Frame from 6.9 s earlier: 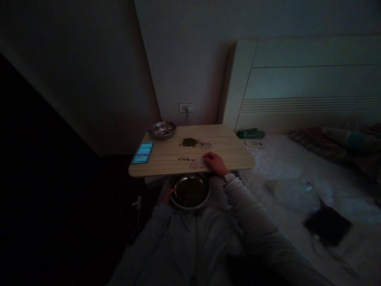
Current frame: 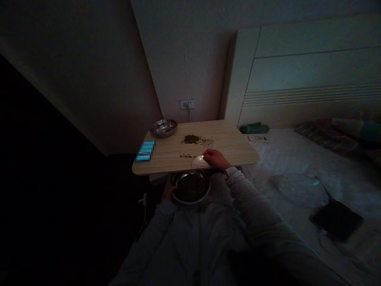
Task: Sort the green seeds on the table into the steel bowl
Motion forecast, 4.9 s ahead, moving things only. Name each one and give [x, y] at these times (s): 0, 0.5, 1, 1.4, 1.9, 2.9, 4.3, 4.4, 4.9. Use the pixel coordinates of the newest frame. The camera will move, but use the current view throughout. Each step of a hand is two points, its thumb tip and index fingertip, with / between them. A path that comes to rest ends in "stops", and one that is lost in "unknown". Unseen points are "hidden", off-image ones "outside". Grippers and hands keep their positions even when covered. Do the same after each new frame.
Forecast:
clear plastic scraper: [198, 161] [203, 150] [202, 152] [202, 153] [201, 154] [195, 160] [201, 151] stops
right hand: [205, 157]/[203, 158] [210, 150]/[208, 150] [210, 149]/[208, 150] [209, 150]/[207, 151] [208, 151]/[206, 153] [203, 157]/[200, 156] [209, 149]/[206, 149] stops

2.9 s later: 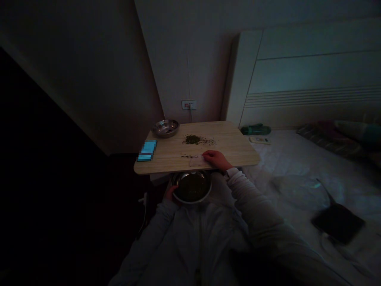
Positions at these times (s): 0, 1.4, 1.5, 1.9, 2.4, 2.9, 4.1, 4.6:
clear plastic scraper: [196, 160] [202, 152] [202, 152] [202, 151] [202, 152] [199, 154] [199, 155] [197, 158]
right hand: [204, 157]/[201, 157] [210, 149]/[207, 149] [210, 149]/[207, 149] [210, 149]/[207, 149] [209, 150]/[206, 150] [206, 152]/[203, 152] [206, 153]/[204, 154] [205, 157]/[202, 157]

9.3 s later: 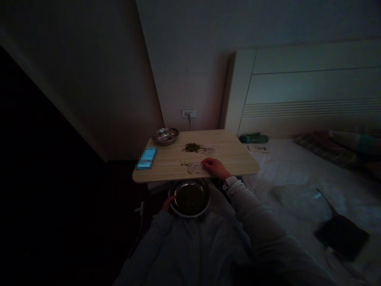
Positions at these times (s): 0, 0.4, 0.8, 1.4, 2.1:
clear plastic scraper: [195, 167] [195, 167] [193, 169] [193, 170] [205, 156]
right hand: [203, 164]/[201, 164] [203, 165]/[200, 165] [201, 166]/[200, 166] [200, 169]/[198, 168] [211, 153]/[209, 155]

